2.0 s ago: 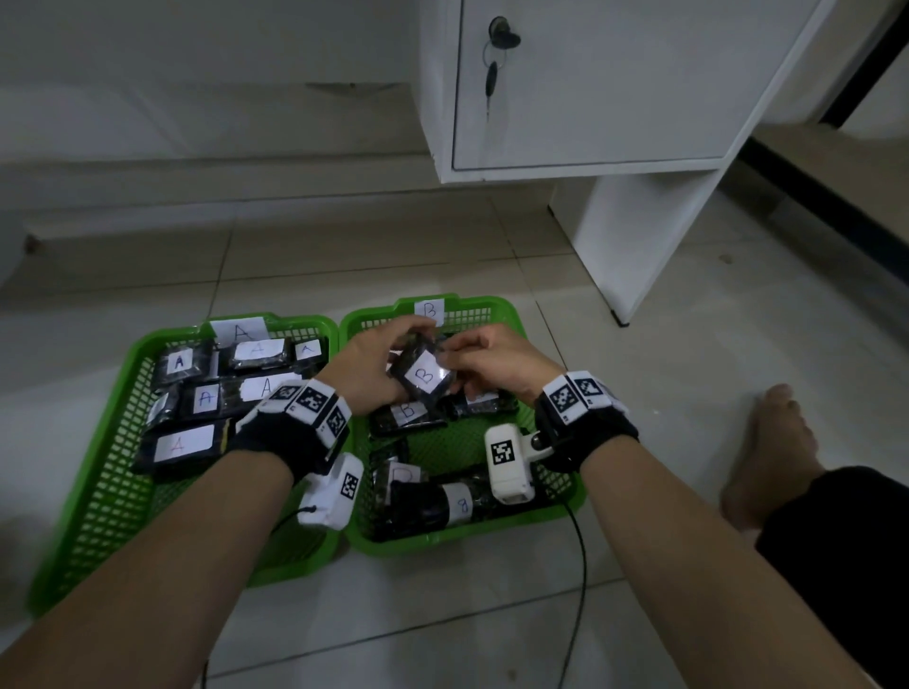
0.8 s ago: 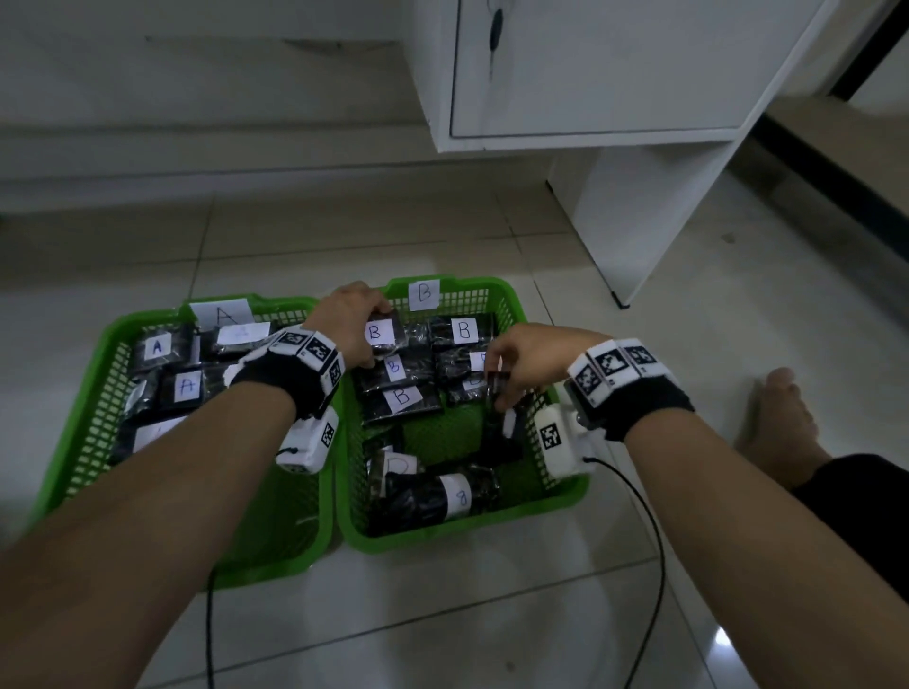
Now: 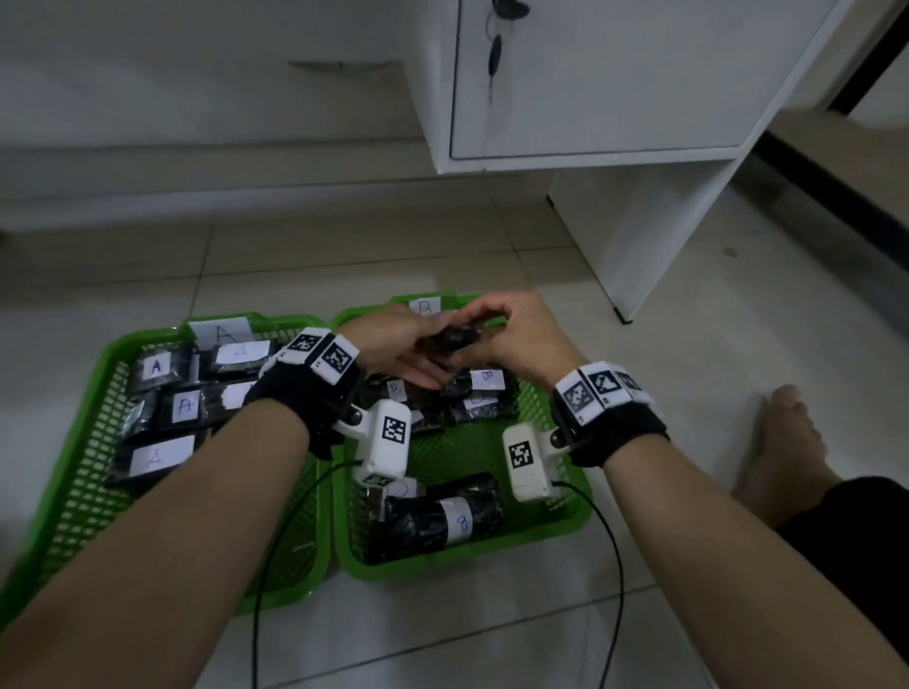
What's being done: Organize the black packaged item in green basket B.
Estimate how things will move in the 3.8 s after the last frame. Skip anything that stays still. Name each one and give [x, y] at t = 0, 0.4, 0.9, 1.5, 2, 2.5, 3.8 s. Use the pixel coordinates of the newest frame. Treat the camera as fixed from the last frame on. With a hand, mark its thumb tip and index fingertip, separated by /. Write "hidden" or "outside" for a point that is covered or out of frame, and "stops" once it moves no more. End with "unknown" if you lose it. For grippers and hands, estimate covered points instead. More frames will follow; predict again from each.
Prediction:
black packet with narrow B label: [454, 338] [425, 322] [445, 337] [418, 339] [429, 340] stops
black roll packet with B label: [443, 520] [443, 520] [443, 520] [443, 520] [443, 520] [430, 525] [444, 376]
small flat packet with white label: [398, 490] [398, 490] [398, 490] [398, 490] [398, 490] [398, 490] [346, 333]
left hand: [452, 320]/[452, 344] [393, 332]/[421, 300] [379, 365]/[384, 360] [366, 386]/[355, 380] [397, 482]/[401, 468] [354, 441]/[381, 412] [328, 330]/[330, 332]
right hand: [455, 367]/[456, 327] [480, 339]/[457, 278] [468, 350]/[461, 329] [432, 358]/[436, 334] [431, 474]/[422, 470] [447, 532]/[426, 499] [447, 411]/[456, 358]

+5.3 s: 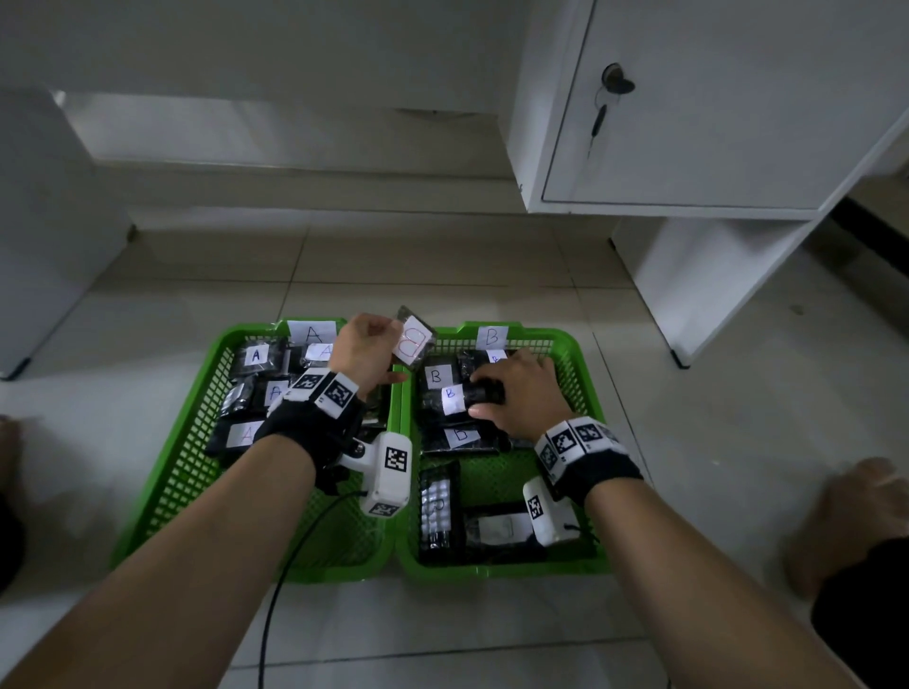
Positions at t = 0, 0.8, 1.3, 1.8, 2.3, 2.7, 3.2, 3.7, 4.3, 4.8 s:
small flat packet with white label: [412, 337] [481, 374] [530, 348] [547, 367] [545, 368] [544, 366] [541, 364] hidden hidden [548, 372]
left hand: [398, 323]/[396, 330] [480, 348]/[477, 342] [503, 345]/[502, 322] [455, 418]/[493, 383] [463, 420]/[492, 381] [461, 415]/[486, 377] [456, 419]/[483, 376] [447, 412]/[455, 393] [444, 410]/[455, 392] [467, 417]/[471, 381]
right hand: [470, 407]/[472, 377] [495, 388]/[478, 326] [526, 375]/[531, 324] [554, 384]/[550, 364] [567, 377]/[543, 360] [563, 382]/[542, 356] [548, 373]/[540, 356] [521, 381]/[525, 367] [532, 382]/[532, 385] [526, 433]/[525, 428]

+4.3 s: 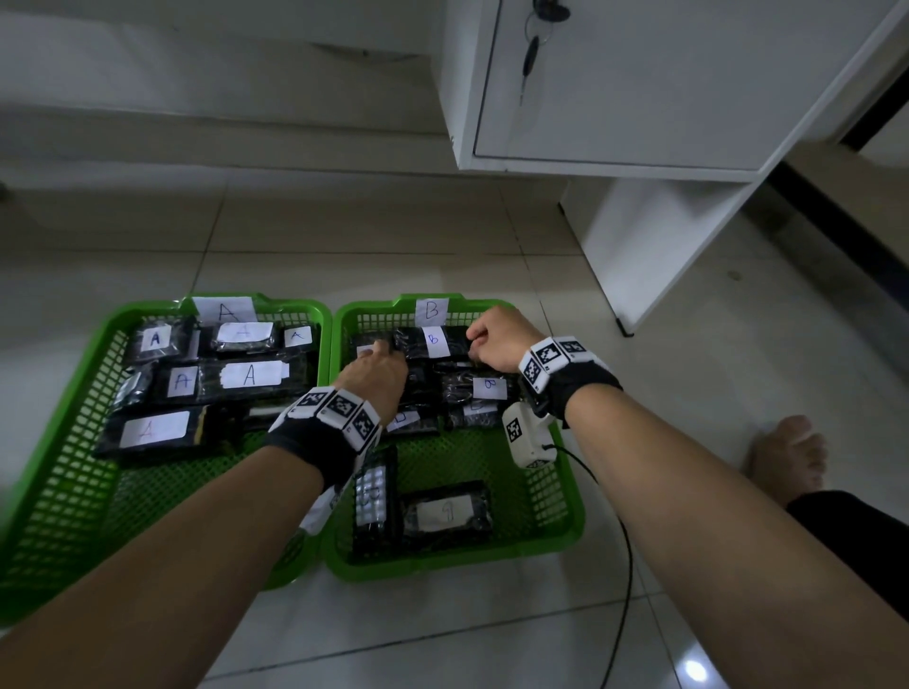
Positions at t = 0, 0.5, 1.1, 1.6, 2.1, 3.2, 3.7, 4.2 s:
black blister packet with B label: [374, 500] [374, 500] [370, 529] [395, 413] [372, 324] [393, 298] [394, 317] [384, 328]
flat black packet with large label: [445, 513] [445, 513] [467, 468] [510, 397] [508, 369] [470, 366] hidden hidden
left hand: [379, 391]/[392, 371] [402, 398]/[406, 359] [380, 484]/[400, 469] [396, 399]/[377, 399] [359, 322]/[366, 323] [391, 334]/[376, 277] [389, 361]/[377, 311] [384, 395]/[378, 326]
right hand: [474, 357]/[474, 360] [467, 412]/[465, 407] [478, 485]/[465, 447] [513, 386]/[502, 351] [487, 383]/[505, 347] [414, 339]/[413, 273] [423, 344]/[420, 308] [396, 353]/[407, 314]

